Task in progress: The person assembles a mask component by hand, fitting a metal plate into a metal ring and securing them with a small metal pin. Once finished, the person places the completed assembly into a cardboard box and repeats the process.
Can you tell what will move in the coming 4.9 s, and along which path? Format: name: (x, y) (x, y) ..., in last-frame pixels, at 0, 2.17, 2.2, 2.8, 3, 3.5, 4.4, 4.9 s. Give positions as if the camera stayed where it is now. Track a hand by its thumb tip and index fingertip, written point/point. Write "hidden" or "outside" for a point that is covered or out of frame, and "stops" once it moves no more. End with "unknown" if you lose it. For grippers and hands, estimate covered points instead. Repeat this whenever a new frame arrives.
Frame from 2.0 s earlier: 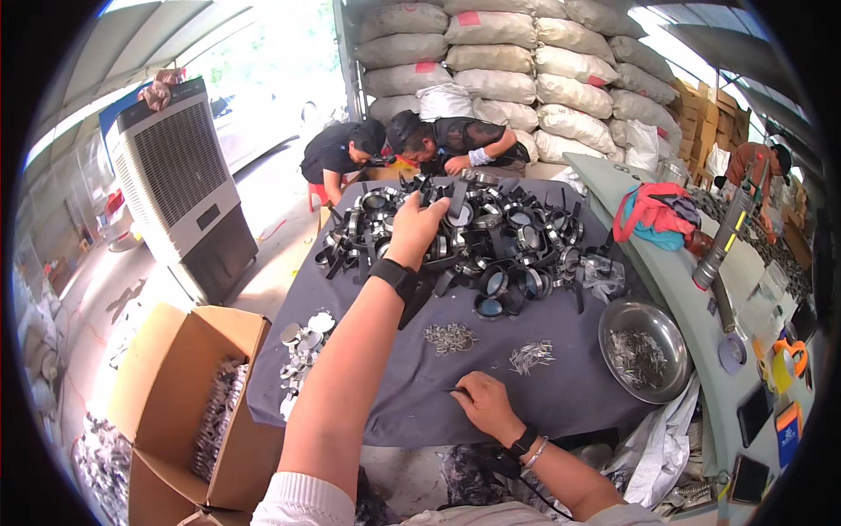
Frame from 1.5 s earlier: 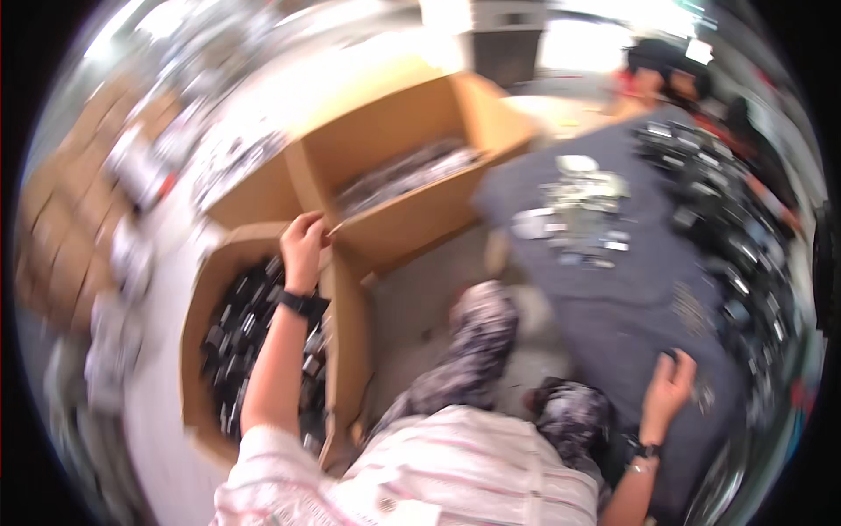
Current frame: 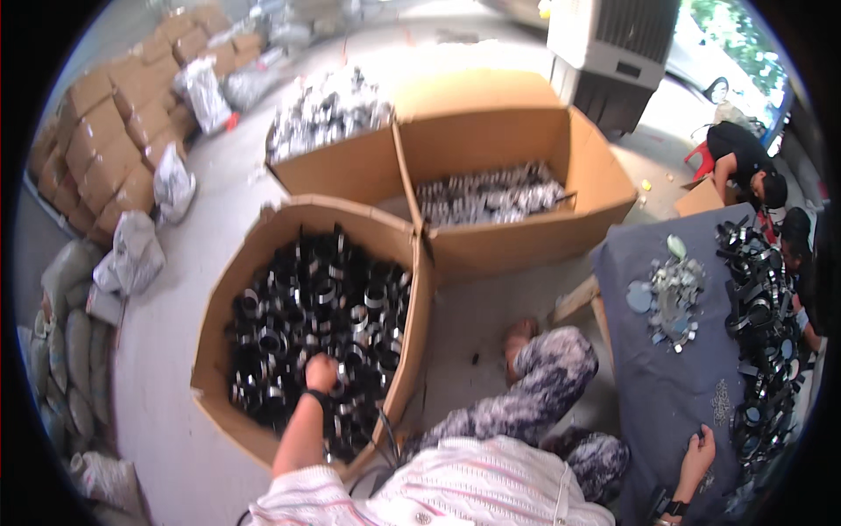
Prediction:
metal ring with black handle: (334, 372) (697, 374) (698, 377) (688, 372) (691, 378) (695, 377) (686, 389) (695, 389)
round metal plate with tab: hidden hidden hidden hidden hidden (663, 264) (697, 283) (719, 372)
small flat black tool: (700, 433) (671, 407) (670, 406) hidden hidden hidden hidden hidden
left hand: (333, 366)/(330, 366) (668, 409)/(662, 405) (671, 405)/(668, 400) (679, 400)/(691, 378) (681, 407)/(692, 383) (685, 409)/(698, 384) (680, 407)/(691, 384) (681, 407)/(699, 365)
right hand: (695, 438)/(703, 426) (678, 408)/(672, 409) (678, 407)/(673, 408) (719, 327)/(722, 320) (687, 262)/(686, 249) (665, 270)/(659, 258) (694, 300)/(695, 296) (717, 390)/(723, 389)

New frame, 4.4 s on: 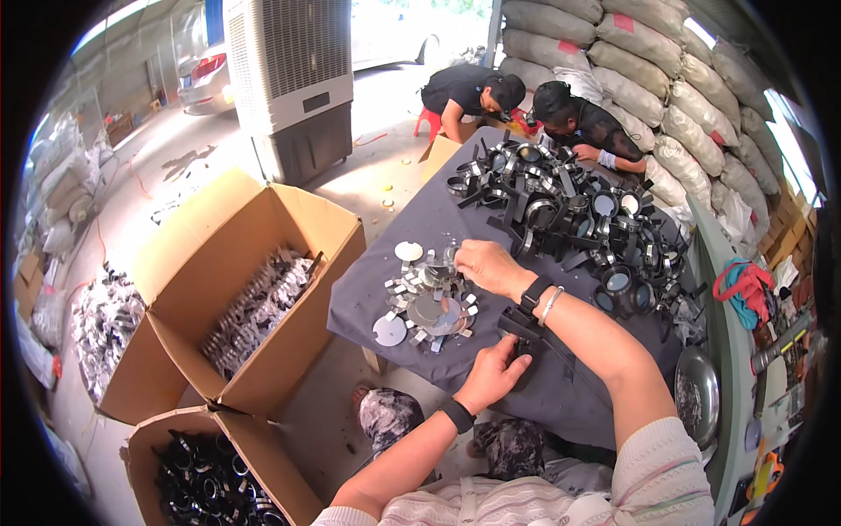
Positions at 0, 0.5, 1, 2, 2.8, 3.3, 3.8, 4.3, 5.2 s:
round metal plate with tab: (451, 255) (535, 305) (529, 325) stops
left hand: (526, 359)/(520, 333) (529, 356)/(514, 312) (527, 355)/(523, 318) (518, 341)/(524, 333) stops
right hand: (460, 271)/(458, 267) (549, 317)/(553, 312) (541, 343)/(545, 342) (558, 324)/(557, 303) (565, 309)/(561, 294) (551, 321)/(551, 319) (559, 303)/(556, 300) (552, 318)/(553, 315) (560, 318)/(559, 316)

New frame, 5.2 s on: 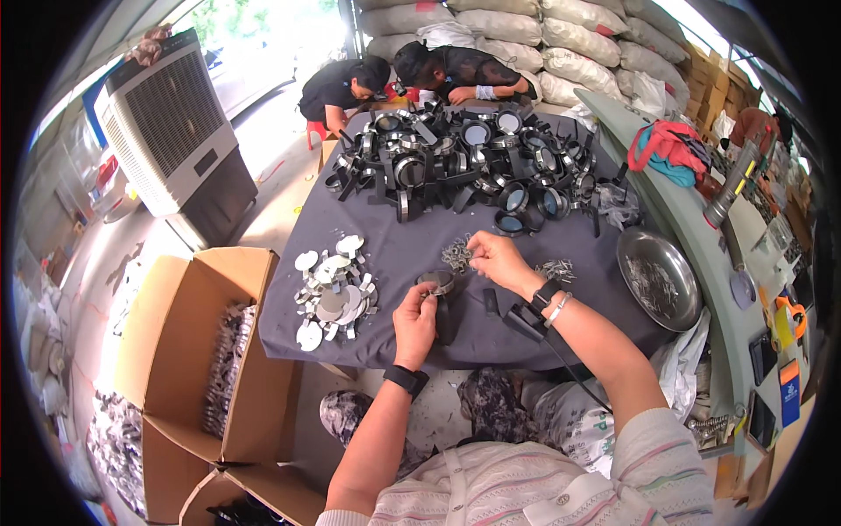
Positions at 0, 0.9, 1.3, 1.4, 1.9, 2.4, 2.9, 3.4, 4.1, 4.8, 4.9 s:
thin metal pin: hidden hidden hidden hidden hidden (518, 281) (442, 291) (440, 293) (441, 295) (429, 295) (433, 295)
right hand: (471, 259)/(470, 258) (446, 293)/(451, 291) (442, 295)/(445, 292) (444, 295)/(447, 291) (540, 285)/(538, 283) (528, 281)/(526, 276) (448, 288)/(447, 290) (447, 293)/(448, 298) (448, 295)/(452, 298) (436, 296)/(452, 292) (439, 299)/(458, 291)

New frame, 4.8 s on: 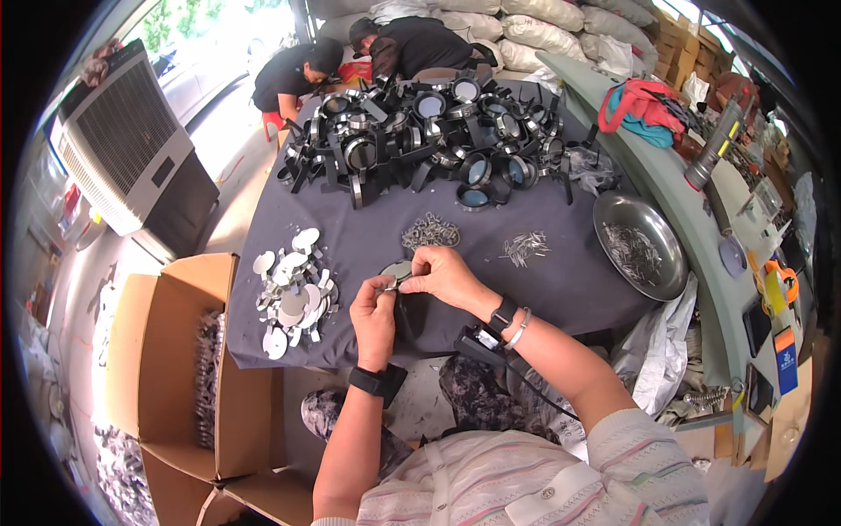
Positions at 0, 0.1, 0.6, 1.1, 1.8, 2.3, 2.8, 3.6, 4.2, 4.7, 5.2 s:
metal ring with black handle: (398, 277) (403, 276) (402, 276) (402, 289) (390, 301) (404, 287) (403, 149) hidden hidden hidden hidden
metal ring with black handle: hidden hidden hidden hidden hidden hidden hidden hidden hidden outside (257, 425)
small flat black tool: hidden hidden (458, 281) (412, 308) (391, 291) (461, 276) (468, 296) (489, 262) (502, 267) (488, 273) hidden
left hand: (387, 288)/(392, 277) (390, 289)/(396, 278) (391, 289)/(387, 284) (388, 295)/(387, 300) (393, 306)/(382, 305) (379, 294)/(380, 295) (406, 157)/(391, 143) outside outside outside (248, 424)/(242, 414)
right hand: (403, 284)/(420, 278) (407, 288)/(426, 276) (459, 292)/(462, 271) (425, 300)/(425, 291) (395, 298)/(395, 283) (452, 281)/(459, 277) (457, 298)/(465, 293) (489, 251)/(481, 235) (509, 253)/(500, 240) (495, 268)/(492, 251) (361, 347)/(346, 343)

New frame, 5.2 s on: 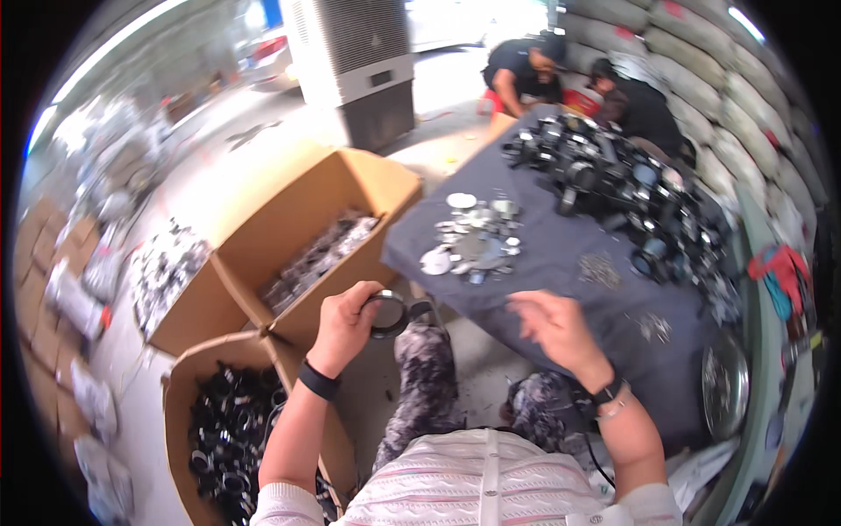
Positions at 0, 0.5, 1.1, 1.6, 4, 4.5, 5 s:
metal ring with black handle: (384, 313) (563, 279) (554, 276) (567, 285) (554, 279) stops
round metal plate with tab: hidden hidden hidden (504, 213) (555, 275) stops
left hand: (375, 307)/(378, 296) (531, 298)/(530, 264) (556, 303)/(554, 276) (566, 305)/(566, 276) (547, 290)/(554, 284) stops
right hand: (525, 309)/(513, 300) (563, 323)/(567, 332) (534, 233)/(531, 221) (515, 230)/(515, 225) (609, 261)/(610, 259) (614, 261)/(614, 262) (584, 304)/(582, 302)

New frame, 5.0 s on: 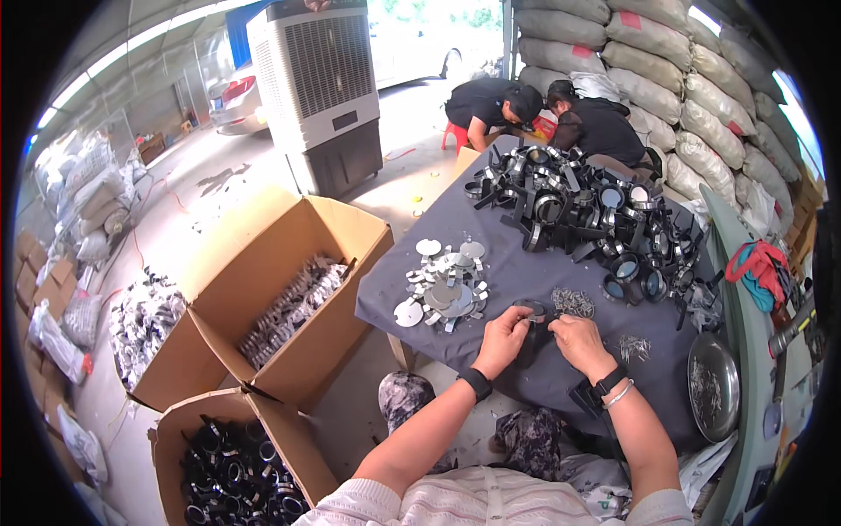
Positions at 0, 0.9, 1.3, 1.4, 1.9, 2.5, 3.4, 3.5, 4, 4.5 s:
right hand: (559, 332)/(556, 331) (546, 320)/(549, 320) (536, 322)/(541, 320) (534, 322)/(538, 320) (614, 338)/(615, 337) (612, 340)/(613, 337) (535, 324)/(532, 323) (535, 322)/(534, 321) (530, 321)/(534, 311) (559, 337)/(568, 325)

